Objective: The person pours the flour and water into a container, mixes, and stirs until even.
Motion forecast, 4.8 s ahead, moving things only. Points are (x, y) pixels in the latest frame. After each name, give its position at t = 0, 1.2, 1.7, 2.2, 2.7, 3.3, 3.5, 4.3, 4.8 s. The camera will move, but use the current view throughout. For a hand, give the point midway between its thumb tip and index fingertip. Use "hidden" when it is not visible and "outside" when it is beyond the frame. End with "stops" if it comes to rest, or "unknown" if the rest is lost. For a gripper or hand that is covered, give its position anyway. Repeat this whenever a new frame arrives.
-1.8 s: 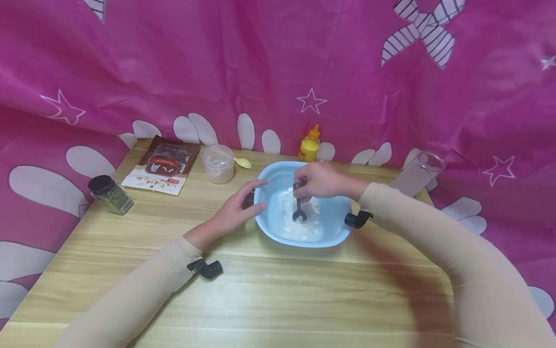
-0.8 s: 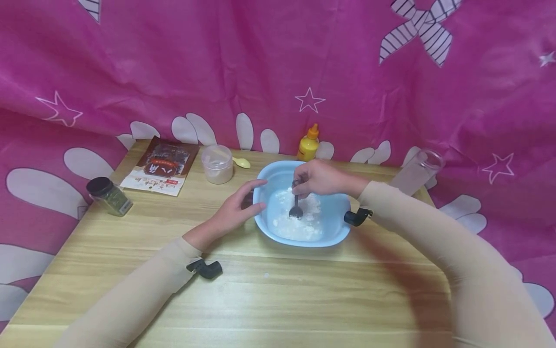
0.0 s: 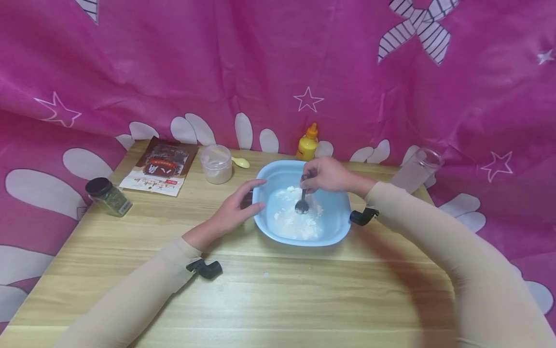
metal spoon: (303, 197) (303, 205) (304, 220) (310, 186) (296, 209) (291, 195) (300, 204) (301, 184) (307, 187)
right hand: (299, 187) (296, 193) (296, 206) (303, 177) (290, 193) (289, 183) (291, 192) (295, 172) (296, 174)

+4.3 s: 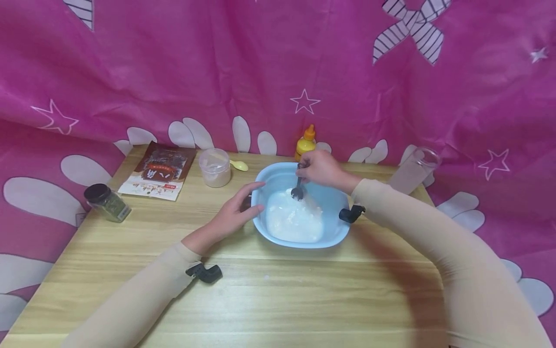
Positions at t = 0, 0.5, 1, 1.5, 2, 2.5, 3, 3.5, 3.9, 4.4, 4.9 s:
metal spoon: (299, 186) (305, 189) (287, 188) (304, 190) (301, 188) (284, 187) (295, 190) (287, 185) (275, 202) (280, 203) (292, 202)
right hand: (293, 174) (294, 176) (283, 180) (293, 180) (291, 179) (277, 185) (287, 181) (280, 179) (273, 198) (278, 195) (285, 189)

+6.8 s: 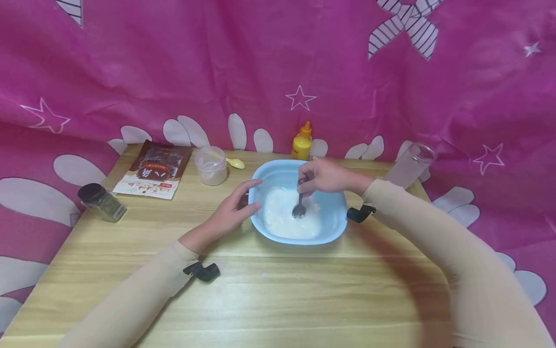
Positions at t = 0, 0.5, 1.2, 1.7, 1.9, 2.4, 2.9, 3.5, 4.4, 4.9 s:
metal spoon: (301, 201) (314, 197) (316, 208) (304, 202) (303, 219) (289, 191) (278, 217) (275, 194) (276, 215) (286, 184)
right hand: (297, 189) (305, 191) (305, 197) (295, 193) (293, 203) (284, 179) (271, 199) (274, 181) (270, 198) (281, 171)

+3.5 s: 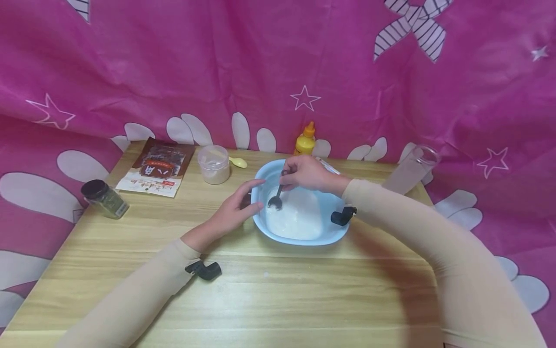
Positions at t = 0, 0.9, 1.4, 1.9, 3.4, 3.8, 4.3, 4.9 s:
metal spoon: (278, 194) (278, 215) (289, 184) (297, 183) (273, 196) (275, 190) (285, 183) (276, 215)
right hand: (277, 180) (273, 198) (284, 171) (288, 170) (265, 190) (272, 183) (279, 177) (273, 209)

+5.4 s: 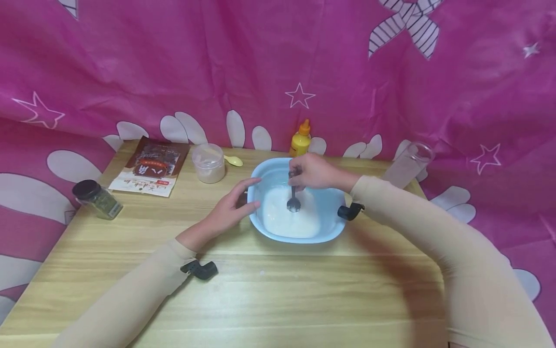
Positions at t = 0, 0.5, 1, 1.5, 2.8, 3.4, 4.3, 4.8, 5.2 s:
metal spoon: (294, 195) (285, 211) (302, 189) (287, 190) (301, 205) (298, 196) (311, 212) (314, 200) (301, 203)
right hand: (285, 185) (278, 195) (292, 178) (284, 181) (297, 191) (296, 185) (300, 198) (301, 188) (294, 190)

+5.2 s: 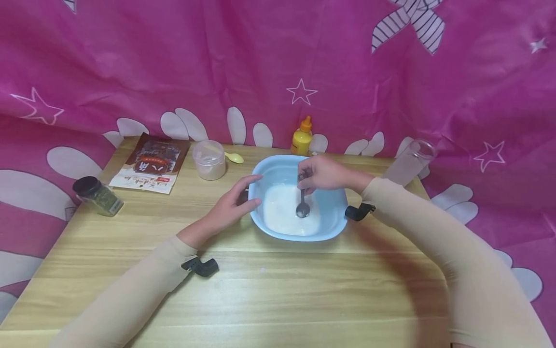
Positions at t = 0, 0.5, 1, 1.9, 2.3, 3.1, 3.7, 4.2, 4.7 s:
metal spoon: (302, 201) (294, 207) (287, 209) (289, 196) (271, 202) (297, 179) (277, 179) (279, 180) (288, 178)
right hand: (296, 188) (289, 192) (282, 193) (281, 182) (266, 188) (291, 169) (273, 170) (273, 174) (281, 170)

